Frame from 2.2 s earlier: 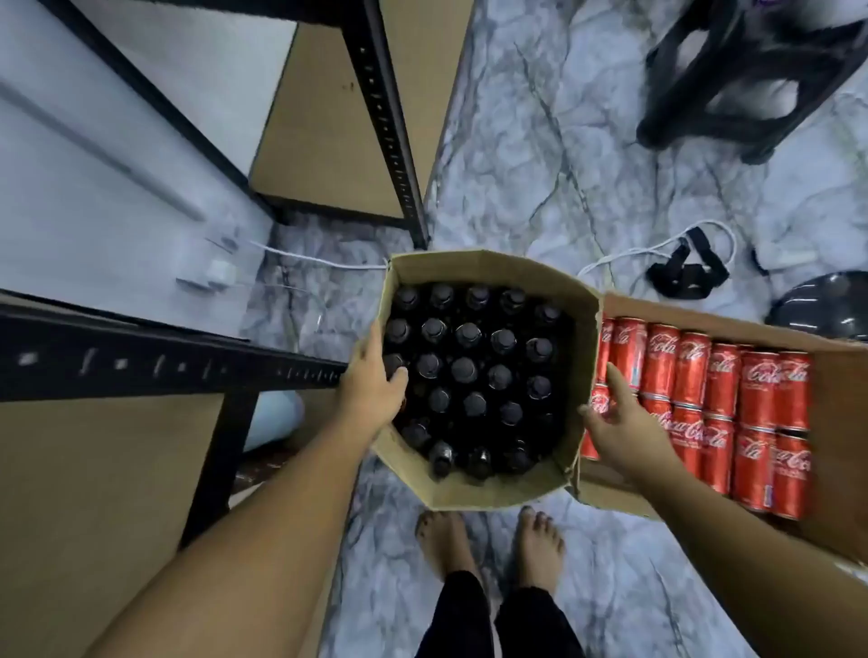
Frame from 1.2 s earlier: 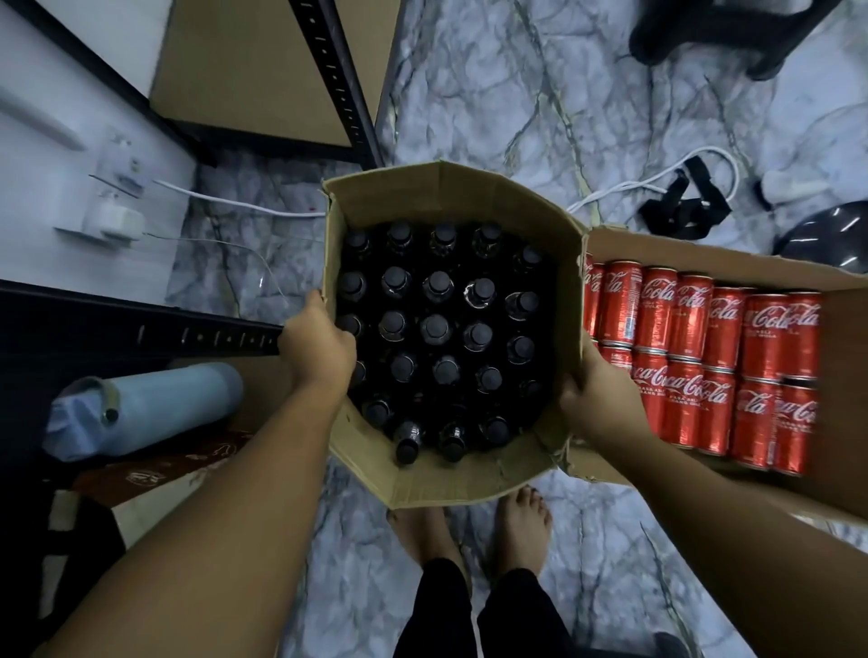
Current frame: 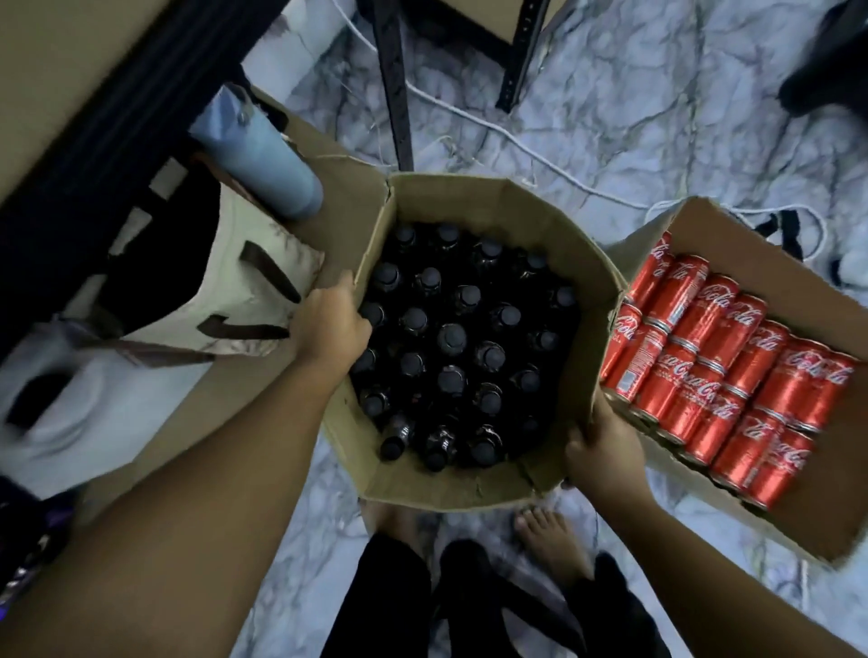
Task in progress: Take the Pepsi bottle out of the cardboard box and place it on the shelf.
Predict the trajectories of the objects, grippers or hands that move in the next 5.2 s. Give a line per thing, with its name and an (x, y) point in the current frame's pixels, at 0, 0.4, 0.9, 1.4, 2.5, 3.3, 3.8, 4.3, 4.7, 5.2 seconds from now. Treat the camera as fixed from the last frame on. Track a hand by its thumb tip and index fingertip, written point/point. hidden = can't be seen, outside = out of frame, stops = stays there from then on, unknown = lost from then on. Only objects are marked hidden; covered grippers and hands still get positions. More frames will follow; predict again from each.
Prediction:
cardboard box of Pepsi bottles: (468, 342) (449, 417) (382, 472) (298, 542) (302, 525) stops
Pepsi bottle: (395, 440) (395, 440) (395, 440) (395, 440) (388, 569) outside hidden hidden hidden hidden
Pepsi bottle: (437, 449) (437, 449) (437, 449) (437, 449) (430, 508) (392, 575) hidden hidden hidden hidden
left hand: (344, 318)/(346, 292) (324, 455)/(314, 444) (274, 586)/(260, 567) outside (398, 590)/(380, 574) outside unknown
right hand: (576, 435)/(576, 370) (588, 438)/(550, 376) (493, 421)/(447, 380) (370, 443)/(314, 416) (419, 551)/(401, 544) outside/(335, 641) unknown

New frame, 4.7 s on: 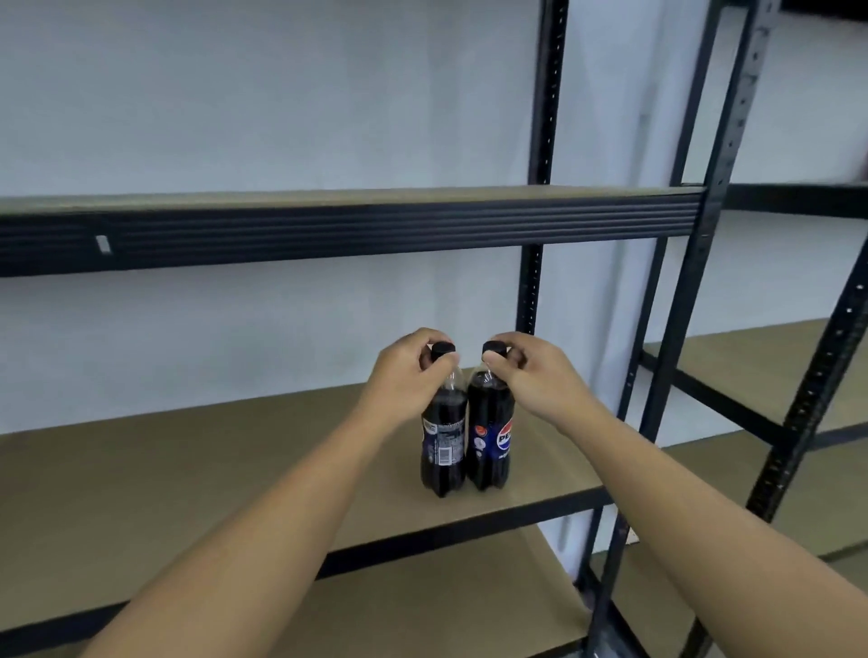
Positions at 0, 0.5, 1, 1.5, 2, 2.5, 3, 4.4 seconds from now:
Pepsi bottle: (443, 423) (465, 381) (458, 381) (475, 344) (475, 336) stops
Pepsi bottle: (490, 419) (503, 375) (496, 376) (508, 340) stops
left hand: (455, 356)/(454, 350) (467, 330)/(465, 325) (467, 418)/(452, 391) (480, 376)/(464, 367) (476, 424)/(456, 402) (466, 577)/(448, 531) outside outside
right hand: (487, 354)/(486, 349) (498, 327)/(490, 321) (499, 421)/(498, 391) (506, 375)/(509, 362) (509, 417)/(513, 396) (509, 579)/(498, 532) outside outside

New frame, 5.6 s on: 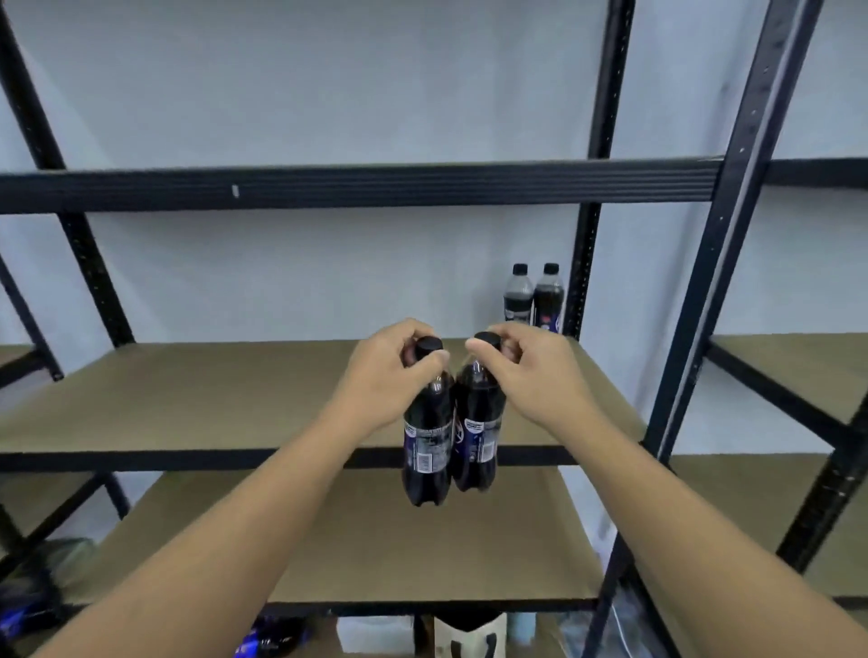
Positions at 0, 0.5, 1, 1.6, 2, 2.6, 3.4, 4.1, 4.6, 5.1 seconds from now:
Pepsi bottle: (429, 426) (477, 330) (474, 323) (456, 331) stops
Pepsi bottle: (477, 415) (512, 324) (508, 317) (493, 323) (489, 312) stops
Pepsi bottle: outside outside outside outside outside outside outside outside outside (438, 643)
left hand: (444, 355)/(438, 349) (483, 287)/(480, 285) (483, 295)/(476, 299) (457, 366)/(451, 344) (453, 391)/(442, 379) (415, 504)/(413, 468) outside outside outside outside/(397, 637)
right hand: (472, 338)/(484, 347) (504, 281)/(512, 295) (502, 306)/(506, 290) (494, 368)/(494, 344) (491, 384)/(501, 365) (451, 509)/(451, 469) outside outside outside (450, 639)/(448, 613)

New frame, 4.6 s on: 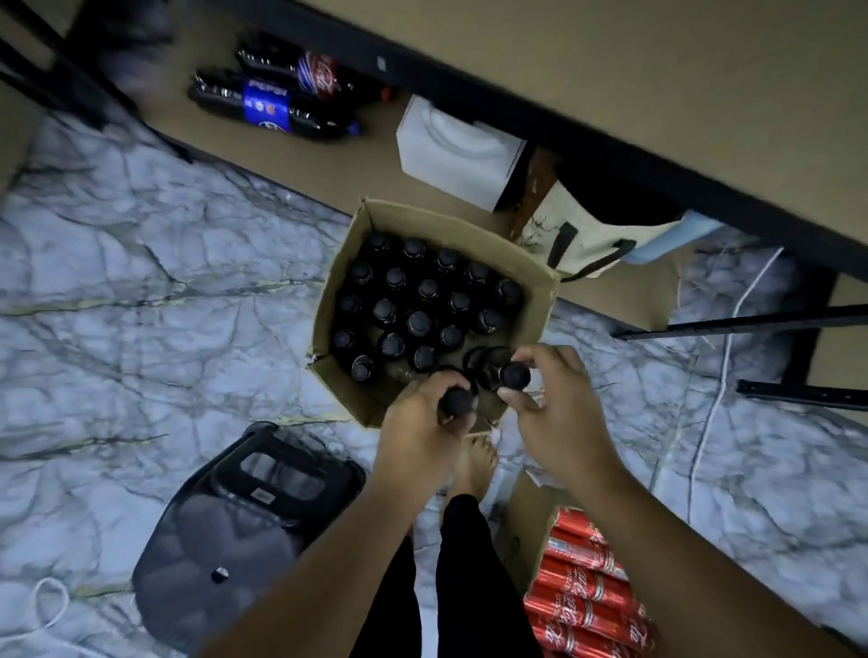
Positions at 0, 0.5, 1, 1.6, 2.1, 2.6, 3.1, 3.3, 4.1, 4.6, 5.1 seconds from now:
Pepsi bottle: (423, 357) (423, 357) (423, 357) (423, 357) (423, 357) (423, 357) (423, 357) (423, 357) (423, 357) (425, 361) (443, 371)
Pepsi bottle: (452, 336) (452, 336) (452, 336) (452, 336) (452, 336) (452, 336) (452, 336) (452, 336) (452, 336) (454, 343) (595, 296)

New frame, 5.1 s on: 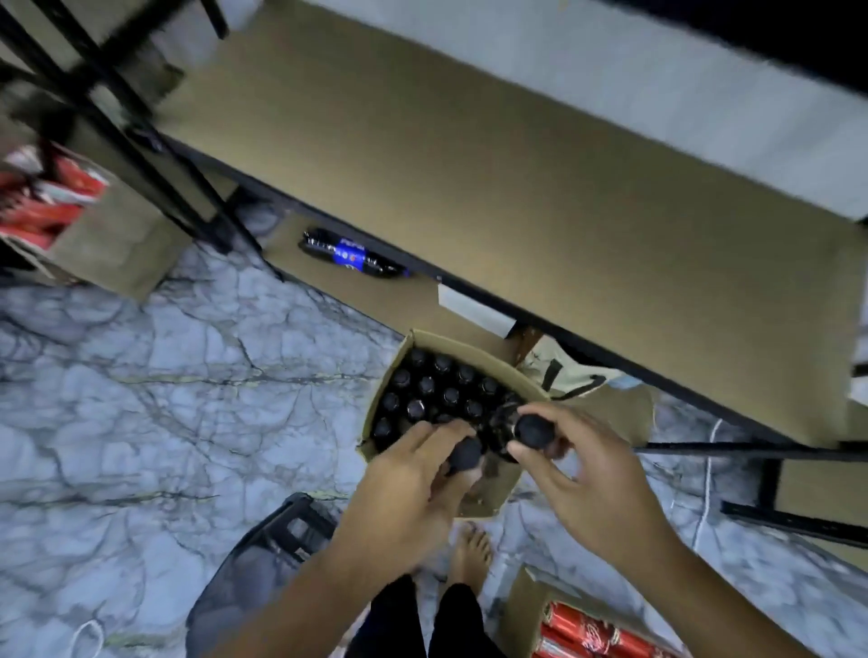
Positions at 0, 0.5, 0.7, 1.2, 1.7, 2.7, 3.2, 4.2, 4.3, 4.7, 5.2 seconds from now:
Pepsi bottle: (464, 453) hidden hidden hidden hidden outside outside stops
Pepsi bottle: (521, 430) hidden hidden hidden hidden outside outside stops

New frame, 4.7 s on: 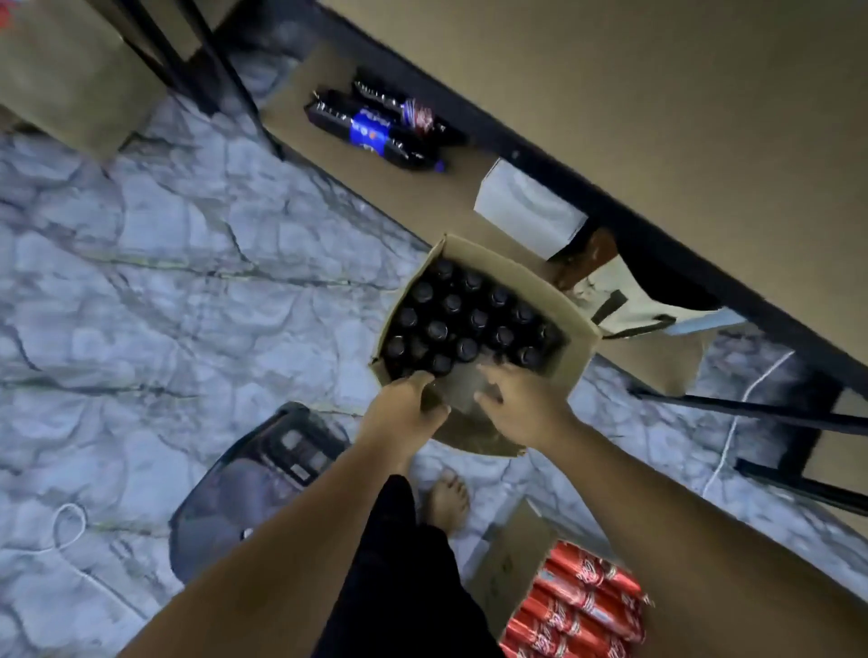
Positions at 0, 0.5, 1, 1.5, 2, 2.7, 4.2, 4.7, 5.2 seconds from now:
Pepsi bottle: (441, 364) (440, 367) (460, 376) hidden hidden hidden hidden hidden hidden
Pepsi bottle: (467, 350) (465, 352) (497, 367) hidden hidden hidden hidden hidden hidden
left hand: (449, 405)/(434, 376) (449, 372)/(440, 361) (474, 386)/(470, 367) unknown
right hand: (478, 391)/(481, 361) (462, 362)/(461, 342) (495, 383)/(498, 363) unknown

